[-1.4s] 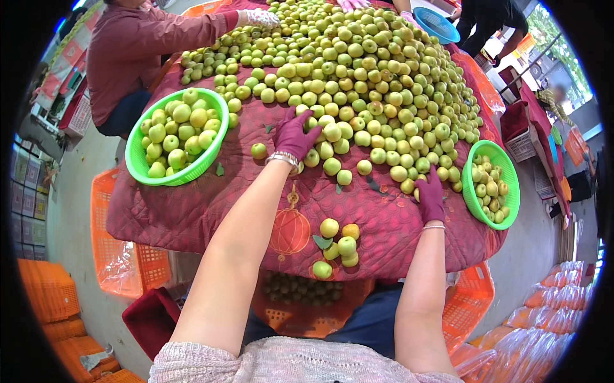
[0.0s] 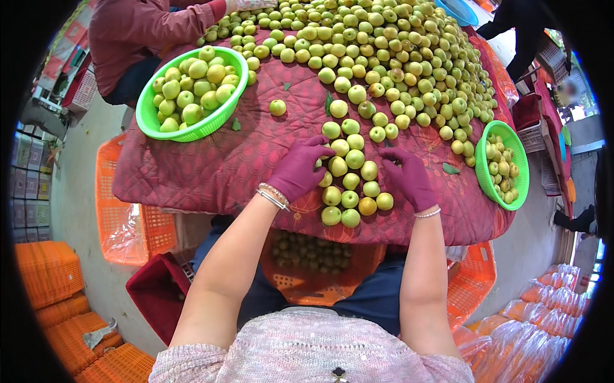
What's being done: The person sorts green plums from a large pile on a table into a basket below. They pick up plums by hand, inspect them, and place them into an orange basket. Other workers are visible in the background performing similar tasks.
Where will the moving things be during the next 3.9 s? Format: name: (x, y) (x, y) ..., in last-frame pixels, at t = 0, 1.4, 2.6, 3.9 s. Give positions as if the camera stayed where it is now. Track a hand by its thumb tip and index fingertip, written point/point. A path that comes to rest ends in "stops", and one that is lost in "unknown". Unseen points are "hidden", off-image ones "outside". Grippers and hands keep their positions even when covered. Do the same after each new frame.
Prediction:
large scoop of green plums: hidden hidden (337, 75) (332, 137)
left hand: (326, 170)/(333, 152) (318, 144)/(315, 128) (317, 87)/(314, 67) (310, 156)/(306, 137)
right hand: (384, 164)/(381, 157) (390, 148)/(394, 123) (359, 66)/(353, 58) (359, 145)/(360, 122)

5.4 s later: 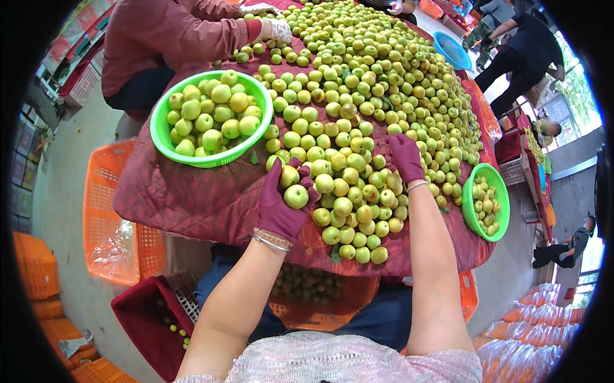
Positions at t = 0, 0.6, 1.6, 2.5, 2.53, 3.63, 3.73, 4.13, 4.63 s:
pair of green plums: (293, 188) (297, 192) (301, 205) (307, 205) (306, 205) (302, 201) (302, 202) (297, 187) (296, 188)
yellow-green plum: hidden hidden (359, 144) (358, 163) (358, 162) hidden hidden hidden hidden
left hand: (275, 159)/(295, 161) (279, 166)/(296, 168) (288, 178)/(301, 181) (295, 177)/(307, 182) (295, 177)/(308, 182) (282, 173)/(303, 175) (280, 173)/(304, 176) (269, 169)/(290, 166) (271, 166)/(293, 164)
right hand: (389, 140)/(385, 141) (371, 193)/(367, 176) (365, 153)/(356, 132) (355, 178)/(362, 146) (355, 178)/(362, 147) (338, 177)/(336, 159) (350, 164)/(351, 145) (370, 171)/(369, 159) (379, 185)/(378, 180)

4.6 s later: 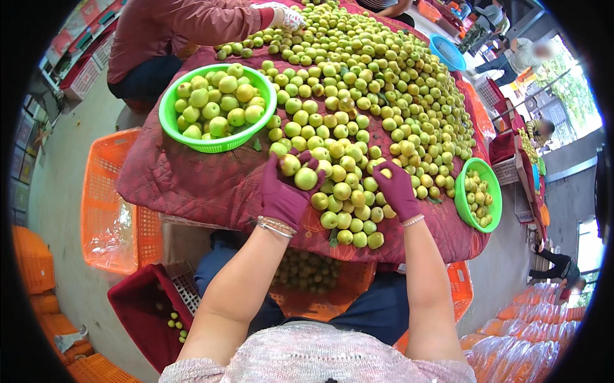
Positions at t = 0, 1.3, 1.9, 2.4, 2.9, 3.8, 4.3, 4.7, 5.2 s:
green plum: hidden hidden hidden hidden hidden (390, 184) (151, 301) hidden hidden
left hand: (274, 152)/(295, 150) (344, 195)/(345, 175) (338, 187)/(341, 172) (336, 188)/(338, 172) (347, 212)/(362, 198) (340, 201)/(344, 183) (334, 199)/(337, 182) (305, 180)/(308, 152) (302, 187)/(300, 171)
right hand: (375, 174)/(375, 169) (462, 184)/(466, 173) (352, 285)/(346, 284) (306, 284)/(308, 277) (344, 262)/(334, 257) (375, 194)/(378, 177) (204, 304)/(177, 260) (354, 175)/(355, 155) (348, 147)/(347, 127)

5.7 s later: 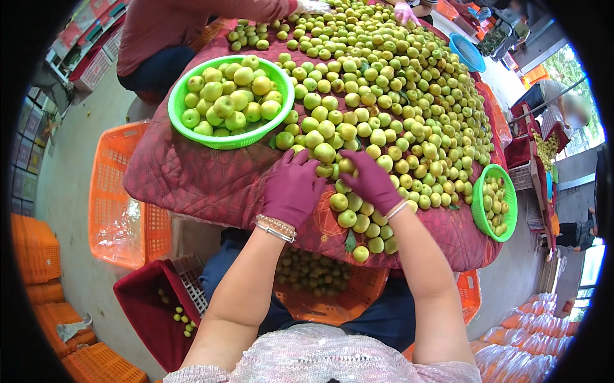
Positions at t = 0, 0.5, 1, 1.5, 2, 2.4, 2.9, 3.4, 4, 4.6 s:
handful of yellow-green plums: hidden (300, 182) (275, 176) (271, 175) (273, 171) (276, 163) (316, 184) (323, 177) (324, 183) (335, 178)
left hand: (321, 180)/(317, 162) (290, 152)/(303, 151) (258, 145)/(278, 146) (252, 147)/(270, 147) (251, 143)/(272, 140) (244, 139)/(276, 132) (332, 194)/(313, 154) (341, 182)/(325, 145) (333, 184)/(323, 161) (292, 157)/(331, 138)
right hand: (347, 172)/(348, 155) (315, 149)/(321, 130) (387, 160)/(389, 142) (381, 137)/(378, 117) (340, 142)/(339, 124) (303, 158)/(302, 145) (332, 175)/(334, 150) (351, 187)/(362, 158) (330, 168)/(329, 138) (373, 181)/(375, 161)

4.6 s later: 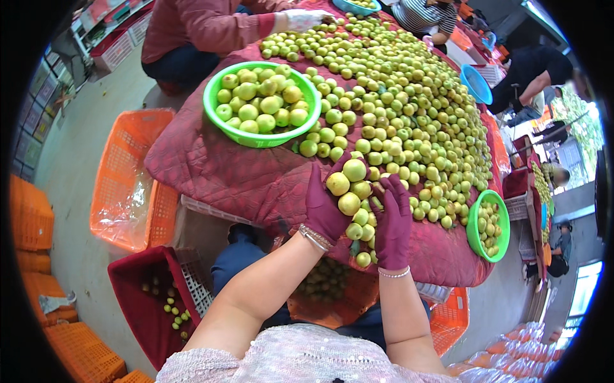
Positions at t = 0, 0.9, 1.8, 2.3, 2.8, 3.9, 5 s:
handful of yellow-green plums: (350, 186) (349, 198) (338, 188) (326, 183) (389, 208) (492, 250) hidden
left hand: (315, 162)/(351, 150) (325, 167)/(340, 162) (331, 170)/(332, 162) (333, 168)/(336, 169) (364, 202)/(365, 198) (342, 183)/(341, 181) (335, 179)/(331, 160)
right hand: (385, 191)/(387, 175) (370, 214)/(376, 186) (344, 203)/(352, 181) (337, 204)/(339, 194) (379, 206)/(390, 189) (482, 239)/(488, 235) (400, 221)/(403, 205)

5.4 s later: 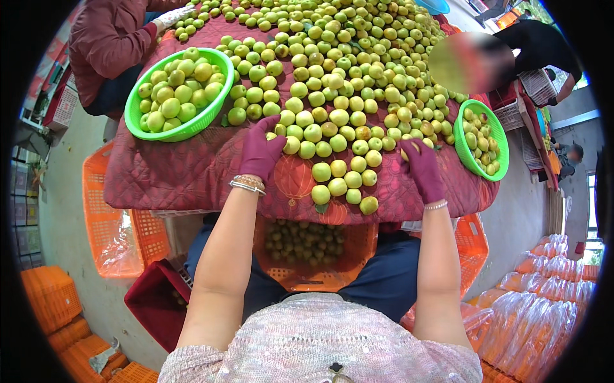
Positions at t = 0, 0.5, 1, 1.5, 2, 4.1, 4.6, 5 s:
small cluster of green plums: (342, 184) (342, 184) (327, 225) hidden hidden hidden hidden hidden
left hand: (285, 137)/(280, 118) (295, 148)/(297, 130) (325, 209)/(333, 196) (279, 124)/(264, 108) (312, 140)/(300, 111) (325, 177)/(325, 165) (313, 162)/(313, 149) (310, 161)/(314, 148)
right hand: (398, 155)/(400, 144) (385, 180)/(386, 159) (378, 160)/(374, 138) (416, 131)/(424, 111) (361, 145)/(356, 117) (453, 120)/(444, 113) (379, 150)/(376, 128) (359, 158)/(358, 139)

